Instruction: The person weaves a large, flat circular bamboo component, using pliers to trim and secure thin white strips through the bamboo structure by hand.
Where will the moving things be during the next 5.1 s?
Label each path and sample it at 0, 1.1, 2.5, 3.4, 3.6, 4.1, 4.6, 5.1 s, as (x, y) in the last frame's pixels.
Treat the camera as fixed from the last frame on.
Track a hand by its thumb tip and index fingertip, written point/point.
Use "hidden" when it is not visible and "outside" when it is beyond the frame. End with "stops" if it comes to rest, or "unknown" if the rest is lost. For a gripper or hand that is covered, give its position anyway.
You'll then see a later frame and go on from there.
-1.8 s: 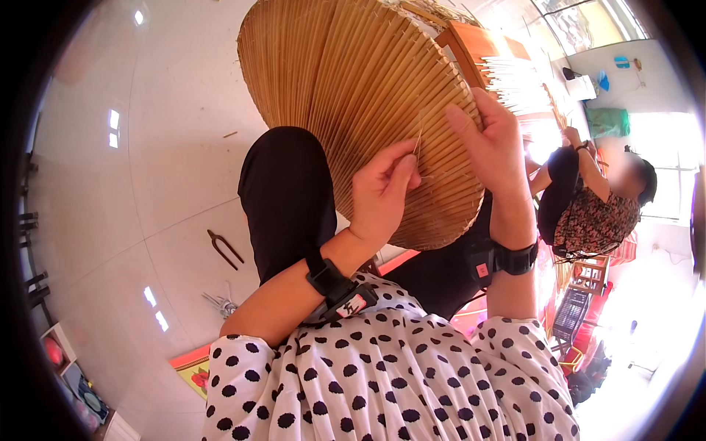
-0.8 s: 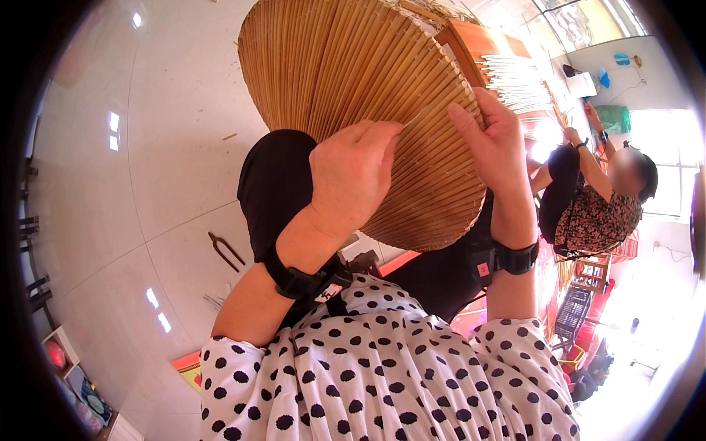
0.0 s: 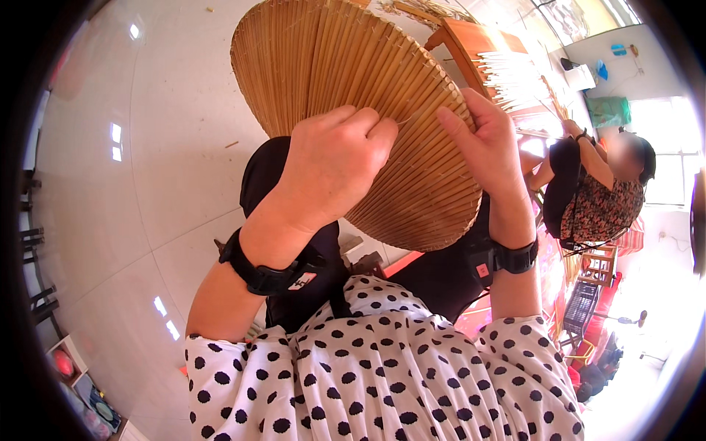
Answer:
round woven bamboo disc: (355, 107) (331, 157) (312, 236) (295, 236) (295, 234) (297, 229) stops
needle with thin white thread: (406, 120) (362, 215) hidden hidden hidden hidden hidden hidden
left hand: (365, 143)/(385, 128) (334, 221)/(335, 218) unknown
right hand: (436, 109)/(444, 112) (397, 212)/(404, 186) (393, 333)/(362, 281) (376, 341)/(345, 286) (375, 340)/(344, 286) (377, 335)/(348, 278) (374, 335)/(346, 281) (373, 337)/(343, 272)

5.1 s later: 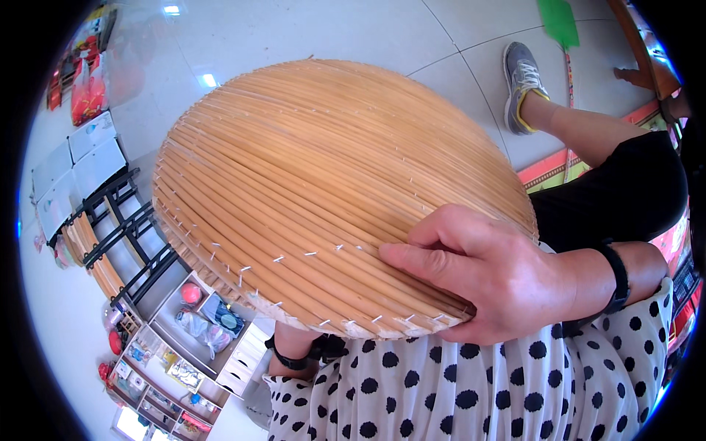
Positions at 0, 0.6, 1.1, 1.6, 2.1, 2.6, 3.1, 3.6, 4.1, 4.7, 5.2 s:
round woven bamboo disc: (340, 185) (338, 179) (335, 177) (340, 177) (318, 167) (367, 88) (478, 22) (537, 43) (542, 30) (524, 28) (522, 30)
dark metal pliers: hidden hidden hidden hidden hidden hidden hidden hidden (347, 158) (278, 174) (201, 197)
left hand: (340, 288)/(293, 230) (339, 286)/(287, 227) (336, 283)/(281, 224) (351, 261)/(280, 216) (301, 226)/(263, 210) (266, 106)/(255, 71) (472, 78)/(482, 48) (376, 127)/(351, 90) (317, 172)/(305, 169) (343, 159)/(340, 160) (197, 205)/(194, 184)
right hand: (426, 322)/(392, 249) (430, 320)/(398, 250) (435, 309)/(407, 240) (443, 302)/(403, 242) (439, 265)/(406, 198) (489, 83)/(477, 24) (574, 17)/(543, 26) (607, 54)/(599, 55) unknown

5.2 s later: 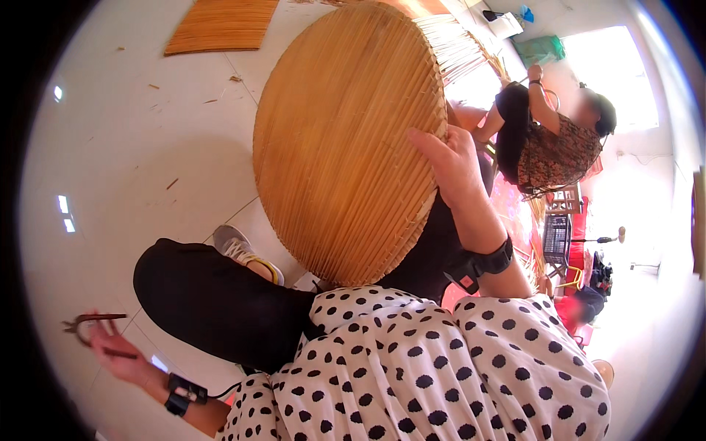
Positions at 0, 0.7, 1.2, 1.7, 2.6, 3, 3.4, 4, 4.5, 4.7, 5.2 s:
round woven bamboo disc: (350, 141) (359, 153) (361, 152) (354, 163) (342, 162) (344, 164) (342, 161) stops
dark metal pliers: (94, 329) (370, 197) (379, 192) (374, 207) (358, 207) (364, 210) (366, 208) (357, 214) stops
left hand: (90, 339)/(82, 315) (370, 224)/(360, 221) (376, 220)/(364, 216) (371, 233)/(361, 228) (355, 239)/(346, 233) (360, 238)/(350, 236) (364, 234)/(356, 231) (351, 244)/(341, 245) (353, 241)/(345, 235) stops
right hand: (410, 131)/(403, 135) (415, 147)/(406, 153) (413, 152)/(404, 159) (403, 168)/(400, 169) (395, 174)/(396, 169) (398, 171)/(397, 167) (398, 160)/(400, 165) (392, 164)/(397, 164) stops

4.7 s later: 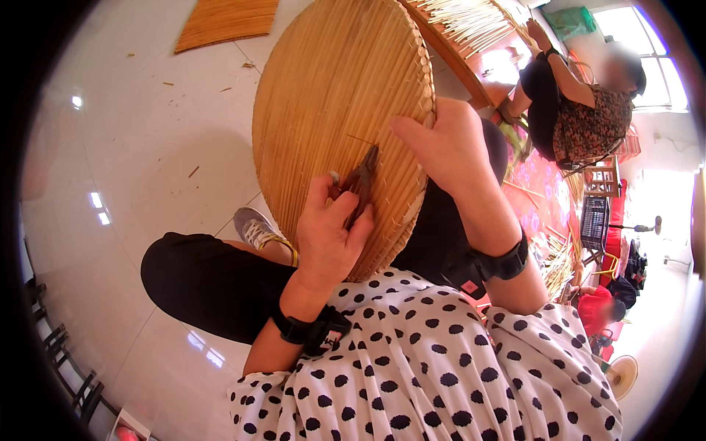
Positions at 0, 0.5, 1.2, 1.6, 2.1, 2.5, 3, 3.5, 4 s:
round woven bamboo disc: (343, 125) (342, 125) (331, 127) (318, 127) (314, 120) (316, 122) (288, 134) stops
dark metal pliers: (362, 178) (361, 178) (355, 175) (338, 177) (334, 178) (242, 201) (242, 215) (191, 236) (229, 287)
needle with thin white thread: (361, 139) (364, 139) (353, 136) (336, 134) (296, 136) (259, 140) (256, 151) (271, 121) (239, 95)
left hand: (366, 211)/(355, 208) (365, 211)/(355, 205) (362, 206)/(351, 204) (350, 206)/(338, 209) (348, 205)/(337, 210) (287, 219)/(275, 232) (287, 229)/(279, 244) (226, 226)/(221, 227) (227, 273)/(219, 276)
right hand: (394, 121)/(406, 122) (398, 120)/(408, 125) (450, 112)/(417, 80) (381, 134)/(355, 126) (373, 132)/(367, 128) (376, 125)/(362, 123) (313, 152)/(287, 129) (302, 117)/(297, 107) (284, 94)/(286, 90)

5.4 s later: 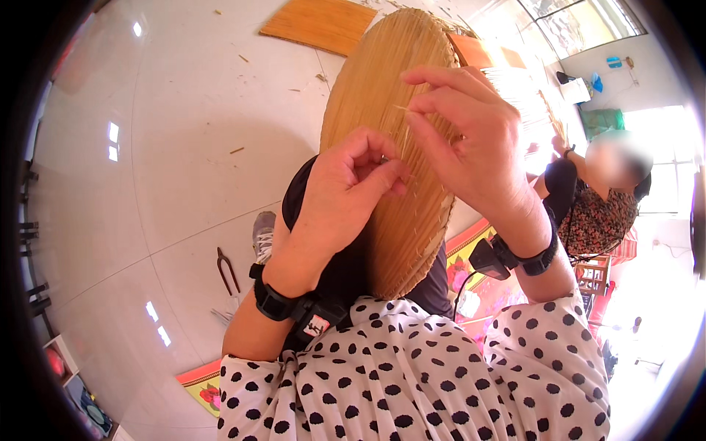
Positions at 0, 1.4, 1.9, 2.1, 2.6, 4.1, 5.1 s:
round woven bamboo disc: (388, 149) (403, 137) (403, 139) (398, 134) (401, 142) (412, 139) (414, 143)
needle with thin white thread: (404, 110) (429, 90) (441, 99) (441, 99) (411, 164) (416, 176) hidden
left hand: (396, 159)/(396, 159) (422, 107)/(426, 105) (423, 106)/(427, 98) (425, 103)/(427, 96) (386, 171)/(394, 160) (387, 191)/(396, 182) unknown
right hand: (420, 115)/(422, 110) (439, 220)/(446, 192) (435, 214)/(444, 191) (436, 208)/(441, 188) (437, 210)/(440, 184) (457, 218)/(461, 189) (455, 220)/(459, 191)

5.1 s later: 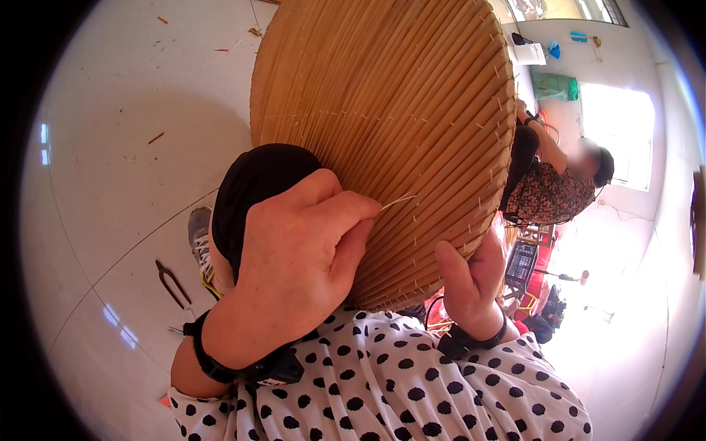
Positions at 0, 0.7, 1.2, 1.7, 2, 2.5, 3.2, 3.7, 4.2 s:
round woven bamboo disc: (382, 132) (383, 133) (345, 107) (249, 149) (258, 126) (260, 116) (252, 113) (239, 123) (240, 123)
needle with thin white thread: hidden (397, 200) (314, 207) hidden hidden hidden hidden hidden hidden
right hand: (439, 244)/(444, 205) (431, 243)/(439, 214) (349, 285)/(380, 198) (308, 358)/(288, 250) (330, 348)/(304, 236) (319, 337)/(294, 209) (312, 341)/(277, 212) (304, 347)/(262, 218) (301, 336)/(264, 211)

